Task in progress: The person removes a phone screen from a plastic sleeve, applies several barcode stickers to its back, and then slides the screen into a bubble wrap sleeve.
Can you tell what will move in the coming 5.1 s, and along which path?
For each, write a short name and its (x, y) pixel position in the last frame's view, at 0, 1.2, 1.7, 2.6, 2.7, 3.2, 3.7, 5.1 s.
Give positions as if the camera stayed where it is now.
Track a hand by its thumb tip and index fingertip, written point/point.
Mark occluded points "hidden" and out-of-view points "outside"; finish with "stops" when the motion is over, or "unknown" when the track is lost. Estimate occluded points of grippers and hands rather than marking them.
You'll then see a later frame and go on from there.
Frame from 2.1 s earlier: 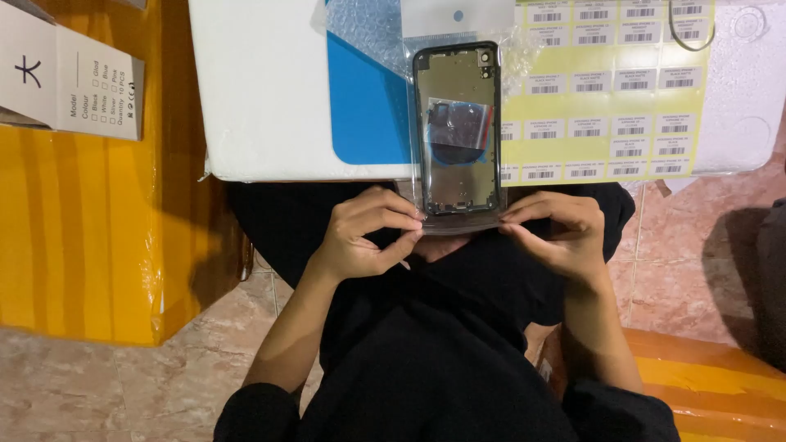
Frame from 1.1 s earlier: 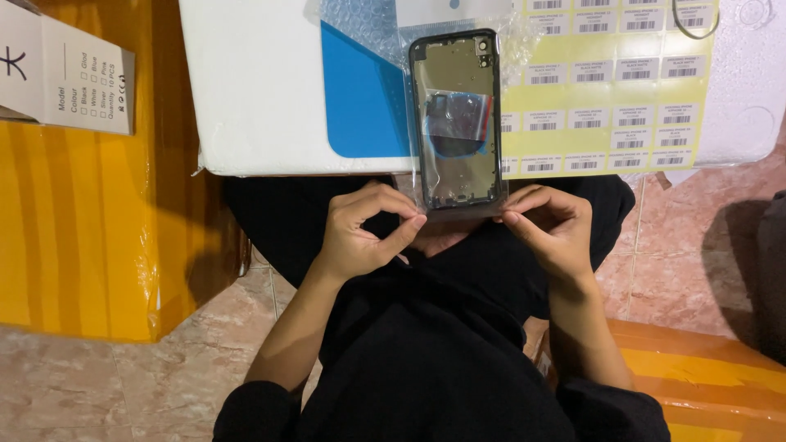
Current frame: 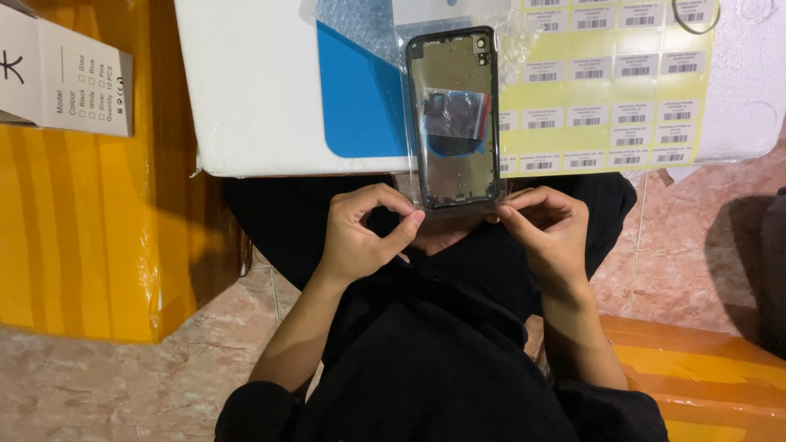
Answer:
black phone housing in clear plastic bag: (454, 118) (454, 119) (455, 123) (448, 129) (448, 131) (450, 136) (486, 118) outside
left hand: (422, 213)/(416, 216) (435, 217)/(409, 182) (429, 191)/(412, 172) (389, 181)/(400, 166) (387, 181)/(396, 164) (407, 193)/(398, 162) (417, 197)/(433, 162) outside
right hand: (495, 209)/(506, 205) (483, 210)/(527, 152) (482, 189)/(522, 138) (470, 203)/(515, 140) (470, 205)/(512, 141) (480, 204)/(518, 139) (566, 176)/(594, 86) (681, 147)/(687, 136)

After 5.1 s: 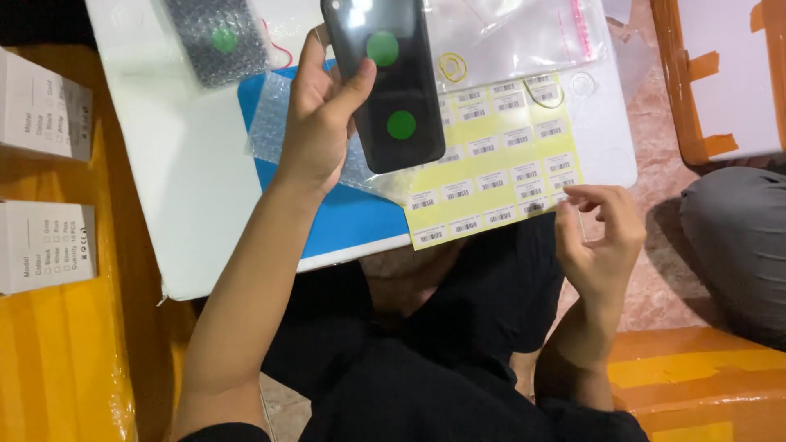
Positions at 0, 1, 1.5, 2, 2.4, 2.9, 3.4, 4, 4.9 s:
black phone housing in clear plastic bag: (388, 76) (387, 70) (341, 26) (338, 27) (354, 41) (338, 44) (358, 50) (366, 46) (360, 41)
white barcode sticker: hidden hidden hidden hidden hidden hidden (539, 195) (510, 178) (374, 64)
left hand: (376, 66)/(362, 28) (378, 84)/(359, 22) (338, 54)/outside (334, 55)/outside (351, 63)/outside (328, 55)/outside (348, 62)/(319, 0) (350, 53)/outside (340, 52)/outside
right hand: (567, 202)/(569, 193) (538, 196)/(548, 183) (538, 197)/(550, 184) (538, 198)/(550, 183) (538, 197)/(550, 182) (537, 198)/(546, 180) (543, 193)/(549, 187) (530, 178)/(528, 162) (388, 53)/(393, 48)

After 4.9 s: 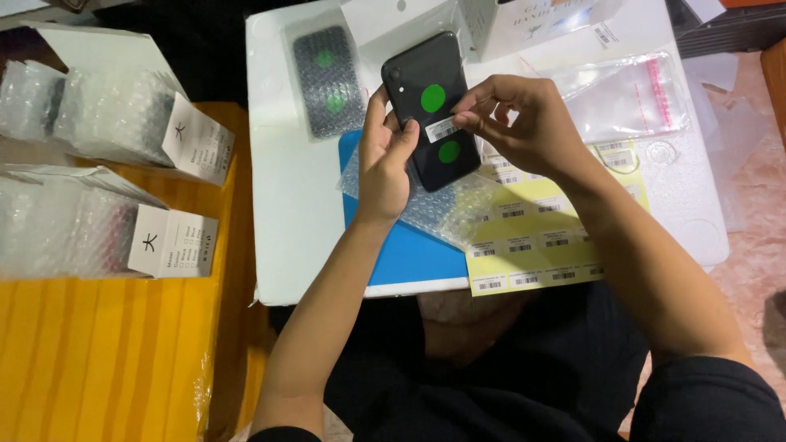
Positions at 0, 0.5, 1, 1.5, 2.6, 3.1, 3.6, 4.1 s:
black phone housing in clear plastic bag: (432, 112) (433, 112) (428, 119) (444, 130) hidden hidden hidden hidden
left hand: (416, 120)/(404, 74) (424, 124)/(406, 74) (418, 117)/(405, 70) (431, 126)/(421, 74) (318, 85)/(346, 77) (336, 88)/(368, 96) (353, 92)/(374, 102) (335, 53)/(294, 59)
right hand: (455, 121)/(460, 117) (446, 119)/(455, 107) (457, 135)/(459, 109) (449, 154)/(450, 119) outside outside outside outside

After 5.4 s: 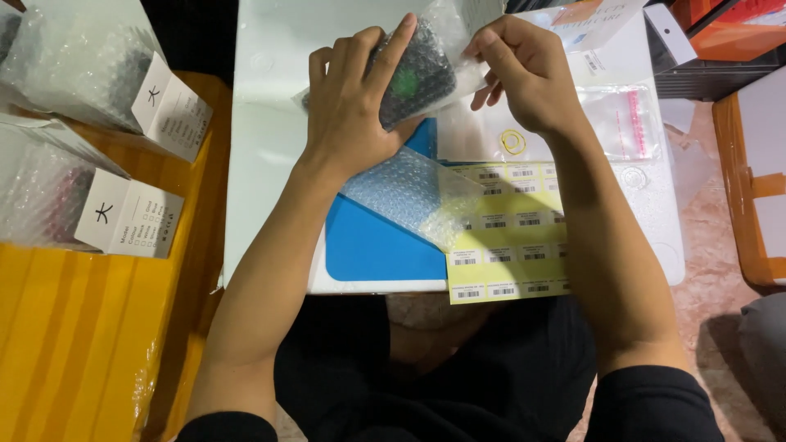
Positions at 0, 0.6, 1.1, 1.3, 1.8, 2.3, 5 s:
black phone housing with green dots: (391, 81) (383, 79) (382, 81) (382, 74) (393, 87) (393, 88) (417, 102)
bubble wrap sleeve: (395, 77) (386, 75) (384, 78) (388, 68) (398, 84) (399, 85) (299, 80)
left hand: (427, 106)/(408, 25) (418, 106)/(407, 25) (418, 107)/(412, 30) (420, 103)/(409, 23) (423, 121)/(436, 52) (420, 122)/(436, 53) (257, 24)/(322, 18)
right hand: (481, 34)/(471, 57) (457, 57)/(458, 53) (455, 64)/(455, 40) (475, 46)/(461, 23) (489, 78)/(475, 80) (464, 91)/(463, 74) (461, 55)/(453, 42)

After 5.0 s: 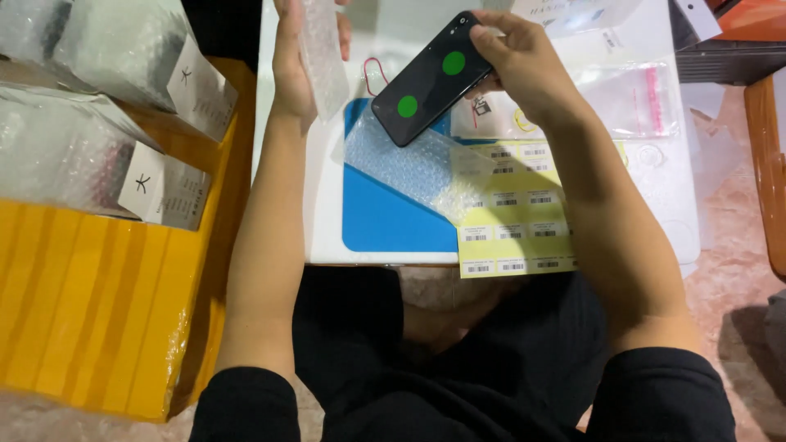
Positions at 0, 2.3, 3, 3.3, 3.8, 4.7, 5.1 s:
black phone housing with green dots: (432, 79) (442, 103) (442, 103) (442, 103) (442, 109) (438, 87) (444, 99)
bubble wrap sleeve: (322, 52) (330, 131) hidden hidden hidden hidden hidden
bubble wrap sleeve: (411, 166) (341, 144) hidden hidden hidden hidden hidden
left hand: outside (293, 82)/(272, 81) (341, 8)/(354, 37) (405, 61)/(393, 79) (434, 73)/(418, 91) (448, 64)/(440, 43) (441, 58)/(466, 62)
right hand: (475, 31)/(468, 20) (548, 8)/(534, 31) (568, 31)/(570, 25) (570, 34)/(570, 35) (483, 59)/(487, 38) (455, 58)/(457, 23) (458, 36)/(443, 6)

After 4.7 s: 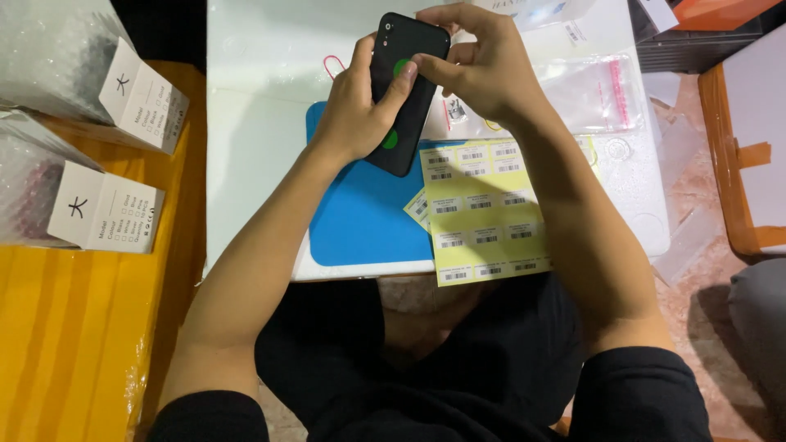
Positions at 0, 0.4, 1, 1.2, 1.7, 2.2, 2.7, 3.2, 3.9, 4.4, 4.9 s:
black phone housing with green dots: (402, 95) (407, 110) (370, 70) (367, 74) (370, 73) (377, 59) (402, 20) (414, 33) (399, 35) stops
left hand: (411, 68)/(402, 45) (403, 62)/(430, 65) (348, 29)/(401, 43) (347, 28)/(390, 51) (365, 47)/(392, 73) (340, 44)/(355, 53) (423, 102)/outside (424, 97)/(442, 58) (400, 97)/(395, 27) (397, 88)/(383, 48) (402, 89)/(392, 85)
right hand: (419, 60)/(418, 23) (419, 38)/(401, 6) (387, 132)/(370, 22) (386, 123)/(353, 60) (383, 167)/(354, 62) (404, 92)/(393, 53) (421, 70)/(410, 14) (426, 31)/(386, 24) (400, 130)/(399, 9) (393, 131)/(401, 1) (393, 131)/(391, 16)

